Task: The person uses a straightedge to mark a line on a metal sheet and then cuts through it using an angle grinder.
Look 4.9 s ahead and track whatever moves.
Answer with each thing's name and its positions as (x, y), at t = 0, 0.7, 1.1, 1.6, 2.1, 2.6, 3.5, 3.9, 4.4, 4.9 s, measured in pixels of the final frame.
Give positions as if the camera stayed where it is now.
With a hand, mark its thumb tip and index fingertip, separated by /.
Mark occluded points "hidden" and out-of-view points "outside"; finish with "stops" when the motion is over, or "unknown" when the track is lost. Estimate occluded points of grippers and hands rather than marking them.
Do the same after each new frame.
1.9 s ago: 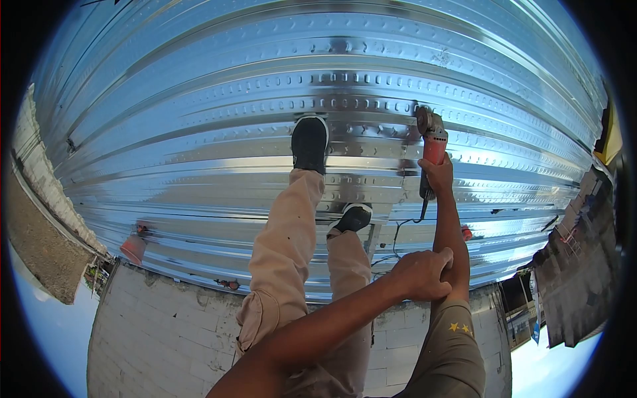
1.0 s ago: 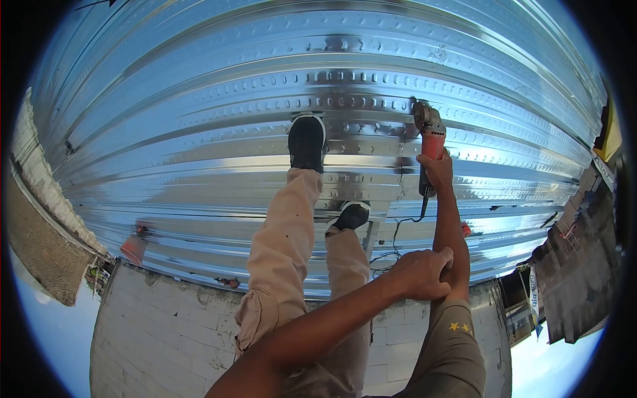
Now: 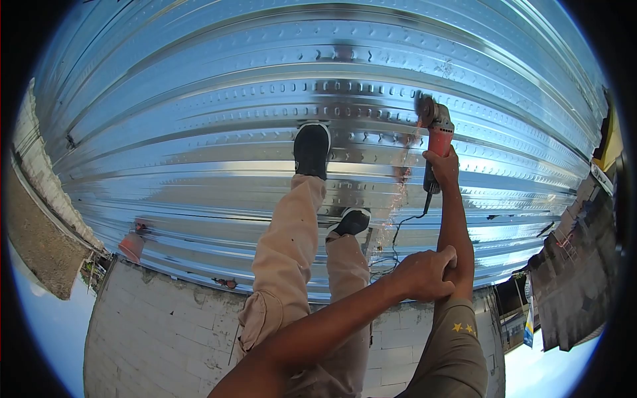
orange corded angle grinder: (439, 142) (439, 138) (441, 133) (442, 129) (442, 127) (439, 142) (462, 151) (455, 132) (453, 126) (450, 120)
left hand: (445, 287)/(447, 266) (446, 285)/(447, 263) (447, 282)/(448, 260) (449, 279)/(450, 257) (448, 278)/(451, 255) (447, 283)/(449, 261) (385, 273)/(385, 257) (476, 310)/(476, 279) (447, 206)/(437, 193) (470, 209)/(459, 196)
right hand: (425, 154)/(436, 149) (425, 149)/(436, 146) (426, 145)/(436, 141) (427, 141)/(438, 137) (428, 138)/(438, 136) (426, 155)/(436, 152) (449, 163)/(455, 161) (445, 143)/(451, 141) (445, 139)/(451, 139) (441, 132)/(449, 132)

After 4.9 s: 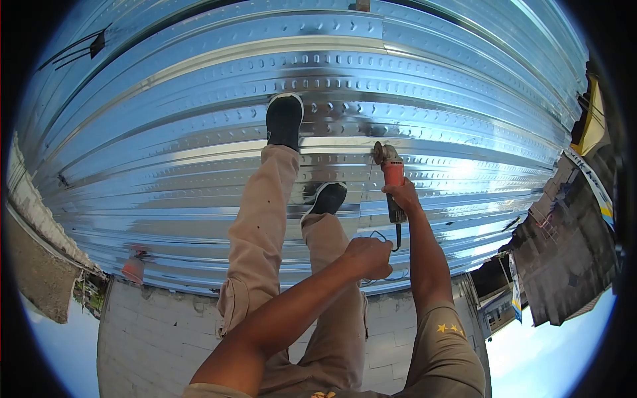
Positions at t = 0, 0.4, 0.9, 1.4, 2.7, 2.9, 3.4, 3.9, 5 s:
orange corded angle grinder: (393, 176) (394, 171) (394, 167) (393, 165) (393, 162) (394, 162) (395, 160) (395, 159) (396, 153)
left hand: (383, 267)/(381, 254) (391, 271)/(388, 258) (396, 273)/(396, 257) (398, 276)/(396, 258) (406, 279)/(403, 259) stops
right hand: (383, 190)/(392, 184) (384, 185)/(393, 181) (384, 181)/(393, 178) (384, 178)/(391, 176) (385, 177)/(392, 174) (385, 176)/(393, 173) (385, 174)/(393, 171) (385, 173)/(392, 169) (385, 165)/(394, 161)

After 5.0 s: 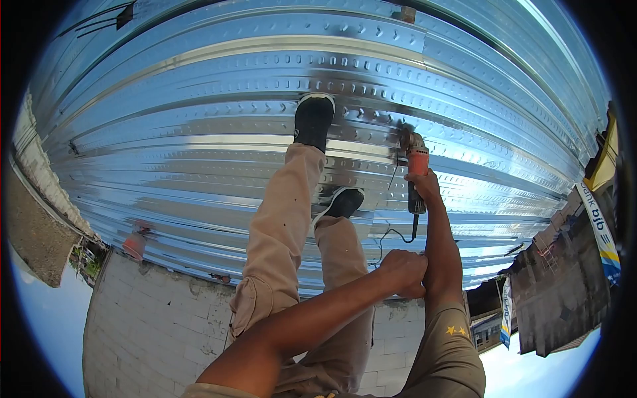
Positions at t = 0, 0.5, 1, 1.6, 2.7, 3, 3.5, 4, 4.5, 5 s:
orange corded angle grinder: (418, 166) (417, 162) (418, 162) (418, 162) (419, 161) stops
left hand: (418, 291)/(413, 271) (416, 287)/(411, 267) (410, 282)/(409, 270) (412, 282)/(412, 267) (413, 281)/(413, 266) stops
right hand: (406, 177)/(415, 174) (406, 174)/(413, 170) (405, 172)/(414, 170) (405, 174)/(415, 170) (406, 172)/(415, 168) (406, 168)/(416, 164) stops

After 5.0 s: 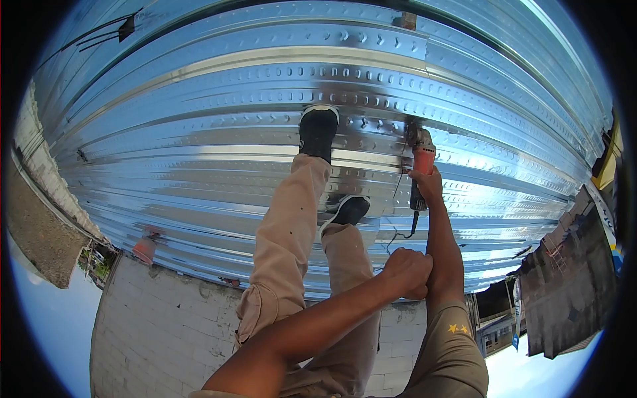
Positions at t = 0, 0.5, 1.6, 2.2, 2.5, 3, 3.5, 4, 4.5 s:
orange corded angle grinder: (423, 163) (425, 160) (425, 160) (428, 160) (435, 150) (432, 156) (431, 157) (429, 155) (423, 157)
right hand: (410, 174)/(421, 170) (412, 172)/(424, 167) (413, 170)/(422, 166) (416, 170)/(425, 165) (420, 159)/(430, 155) (419, 165)/(429, 161) (418, 166)/(428, 161) (416, 164)/(427, 160) (409, 165)/(420, 162)

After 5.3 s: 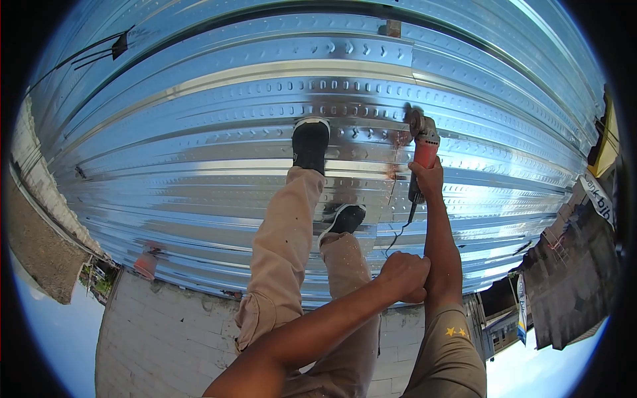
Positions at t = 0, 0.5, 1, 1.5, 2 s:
orange corded angle grinder: (425, 154) (425, 153) (426, 151) (428, 148) (429, 141)
right hand: (411, 164)/(423, 159) (412, 163)/(423, 157) (412, 162)/(423, 156) (414, 157)/(426, 152) (415, 151)/(427, 145)

